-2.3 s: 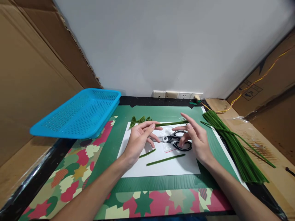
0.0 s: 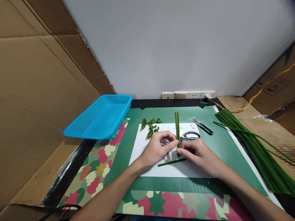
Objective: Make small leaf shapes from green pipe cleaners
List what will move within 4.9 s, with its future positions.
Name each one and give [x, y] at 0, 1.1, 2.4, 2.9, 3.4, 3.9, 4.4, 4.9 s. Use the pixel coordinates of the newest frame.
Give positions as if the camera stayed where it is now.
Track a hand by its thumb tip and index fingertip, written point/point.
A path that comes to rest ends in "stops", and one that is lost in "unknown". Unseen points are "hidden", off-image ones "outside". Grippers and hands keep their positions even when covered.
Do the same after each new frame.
small bunch of cut green pipe cleaners: [177, 135] [190, 135] [190, 136] [190, 136] [189, 136] [189, 136] [186, 132] [185, 132]
left hand: [181, 141]/[176, 144] [179, 137]/[180, 136] [180, 138]/[184, 133] [181, 139]/[185, 133] [180, 138]/[184, 133] [181, 139]/[184, 134] [176, 134]/[179, 131] [175, 133]/[178, 134]
right hand: [176, 149]/[186, 159] [186, 138]/[186, 138] [186, 139]/[185, 137] [185, 138]/[185, 139] [185, 138]/[185, 139] [185, 139]/[185, 139] [192, 134]/[199, 119] [194, 132]/[194, 126]

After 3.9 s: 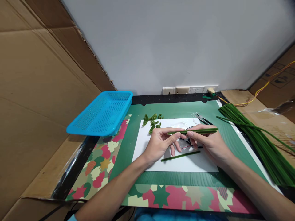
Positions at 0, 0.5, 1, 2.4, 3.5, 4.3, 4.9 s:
small bunch of cut green pipe cleaners: [192, 131] [188, 128] [187, 127] [184, 136] [181, 132] [180, 136] [182, 139]
left hand: [183, 134]/[187, 129] [179, 129]/[182, 126] [177, 128]/[180, 130] [184, 136]/[182, 136] [182, 132]/[180, 137] [176, 139]/[182, 139] [184, 139]/[183, 142]
right hand: [187, 134]/[187, 134] [194, 129]/[202, 114] [197, 127]/[197, 121] [187, 137]/[184, 138] [186, 133]/[184, 134] [182, 139]/[182, 143] [191, 143]/[183, 140]

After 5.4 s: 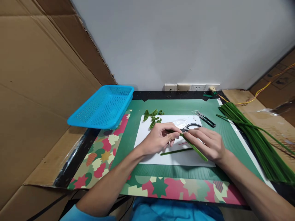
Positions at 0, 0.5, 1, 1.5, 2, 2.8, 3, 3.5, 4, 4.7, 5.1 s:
left hand: [185, 134]/[183, 137] [181, 135]/[179, 139] [185, 140]/[184, 142] [185, 139]/[182, 142] [188, 143]/[181, 143] [180, 137]/[182, 142] [181, 133]/[181, 137] [185, 135]/[181, 139] [183, 134]/[182, 138] [183, 131]/[180, 135] [184, 135]/[181, 139]
right hand: [189, 139]/[184, 136] [188, 138]/[182, 134] [189, 133]/[187, 136] [187, 139]/[185, 141] [188, 141]/[184, 142] [181, 132]/[184, 140] [186, 132]/[187, 136] [189, 138]/[183, 134] [188, 134]/[185, 136] [191, 133]/[185, 130] [192, 139]/[184, 136]

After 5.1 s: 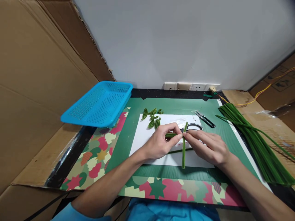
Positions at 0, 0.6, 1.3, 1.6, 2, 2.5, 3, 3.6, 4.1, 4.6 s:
small bunch of cut green pipe cleaners: [183, 135] [183, 135] [183, 132] [186, 128] [181, 129] [180, 130] [179, 128] [186, 125] [184, 127] [185, 129]
left hand: [184, 136]/[181, 140] [182, 136]/[180, 141] [183, 133]/[183, 136] [186, 128]/[179, 129] [180, 123]/[177, 127] [188, 131]/[179, 137] [185, 129]/[176, 131] [183, 126]/[179, 128] [185, 131]/[181, 130] [183, 130]/[182, 131]
right hand: [191, 140]/[184, 137] [184, 136]/[185, 141] [181, 133]/[186, 137] [187, 128]/[188, 133] [183, 128]/[184, 134] [182, 132]/[181, 138] [178, 134]/[179, 135] [184, 129]/[186, 131] [181, 133]/[182, 135] [177, 135]/[178, 140]

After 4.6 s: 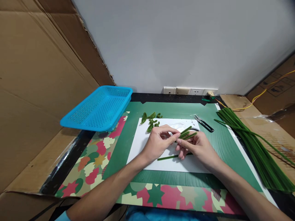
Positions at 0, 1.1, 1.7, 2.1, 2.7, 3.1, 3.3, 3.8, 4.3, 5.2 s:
small bunch of cut green pipe cleaners: [184, 134] [183, 131] [189, 136] [185, 133] [183, 130] [184, 131] [183, 132] [182, 135] [188, 131] [189, 130]
left hand: [182, 135]/[181, 135] [183, 135]/[178, 139] [178, 138]/[181, 138] [185, 135]/[180, 136] [185, 133]/[181, 137] [184, 139]/[184, 144] [182, 141]/[183, 148] [174, 144]/[174, 154] [186, 139]/[183, 149] [186, 137]/[185, 144]
right hand: [176, 140]/[177, 145] [188, 128]/[188, 131] [192, 133]/[197, 139] [188, 130]/[191, 135] [189, 130]/[188, 127] [183, 135]/[183, 139] [181, 135]/[181, 140] [179, 140]/[184, 148] [186, 129]/[187, 137] [189, 127]/[189, 135]

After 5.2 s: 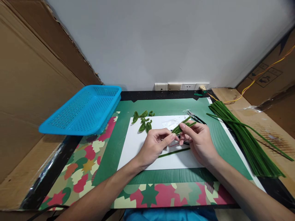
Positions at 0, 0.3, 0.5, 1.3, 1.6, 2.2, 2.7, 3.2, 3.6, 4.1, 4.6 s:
small bunch of cut green pipe cleaners: [180, 128] [179, 129] [179, 129] [178, 129] [179, 133] [179, 132] [179, 135] [179, 135] [177, 131] [176, 135] [175, 134]
left hand: [177, 135]/[177, 143] [174, 132]/[170, 137] [176, 135]/[171, 140] [174, 135]/[167, 139] [177, 140]/[170, 143] [178, 140]/[171, 145] [177, 145]/[170, 149] [177, 144]/[169, 149] [177, 137]/[173, 138] [177, 139]/[176, 139] [178, 137]/[175, 139]
right hand: [180, 125]/[181, 133] [180, 126]/[181, 132] [179, 127]/[179, 133] [182, 126]/[182, 143] [182, 125]/[184, 140] [180, 125]/[183, 140] [179, 131]/[188, 146] [180, 130]/[190, 145] [180, 129]/[183, 141] [177, 128]/[178, 137] [176, 130]/[178, 134]

